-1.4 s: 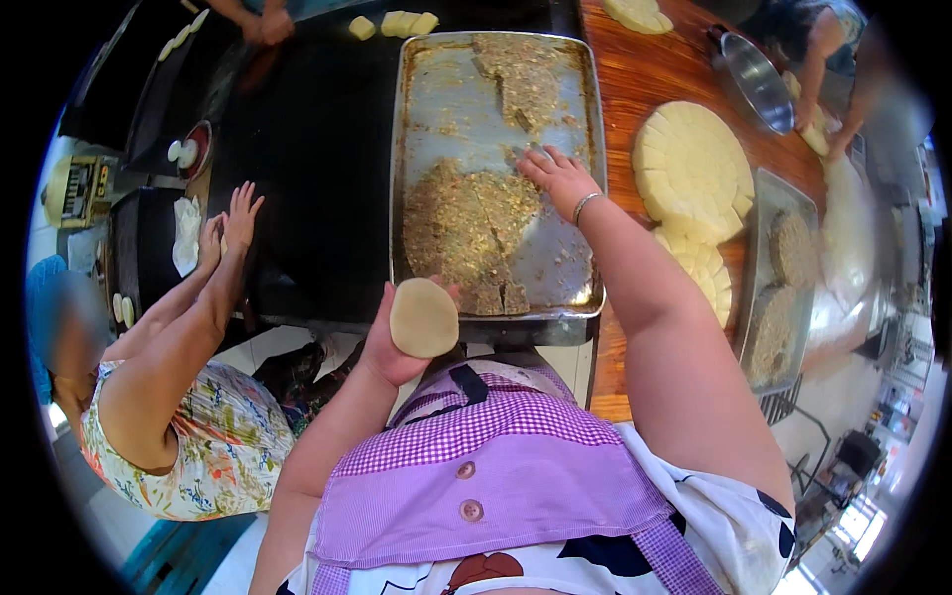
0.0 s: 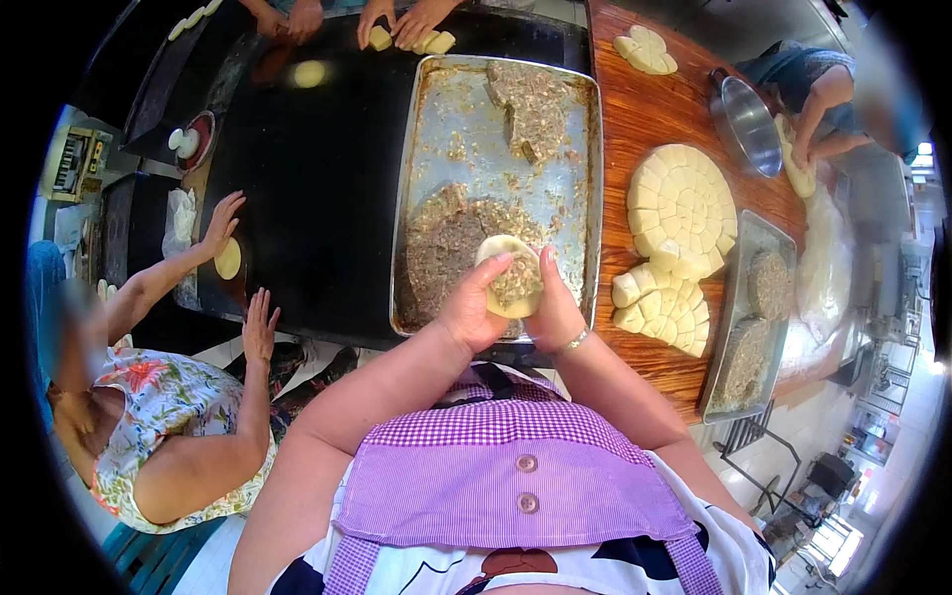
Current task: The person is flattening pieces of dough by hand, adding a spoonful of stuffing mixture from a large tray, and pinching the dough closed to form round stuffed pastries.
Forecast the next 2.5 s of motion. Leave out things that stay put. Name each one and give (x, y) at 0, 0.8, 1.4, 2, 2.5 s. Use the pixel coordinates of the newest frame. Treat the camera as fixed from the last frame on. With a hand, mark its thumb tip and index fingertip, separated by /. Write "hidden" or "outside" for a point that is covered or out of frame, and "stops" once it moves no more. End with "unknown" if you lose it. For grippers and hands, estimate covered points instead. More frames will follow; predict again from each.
left hand: (503, 256)/(517, 247) (476, 248)/(503, 248) (486, 261)/(495, 237) (496, 260)/(509, 239) (475, 247)/(497, 227)
right hand: (541, 249)/(509, 248) (514, 256)/(503, 237) (507, 264)/(499, 239) (509, 259)/(512, 226) (508, 258)/(519, 224)

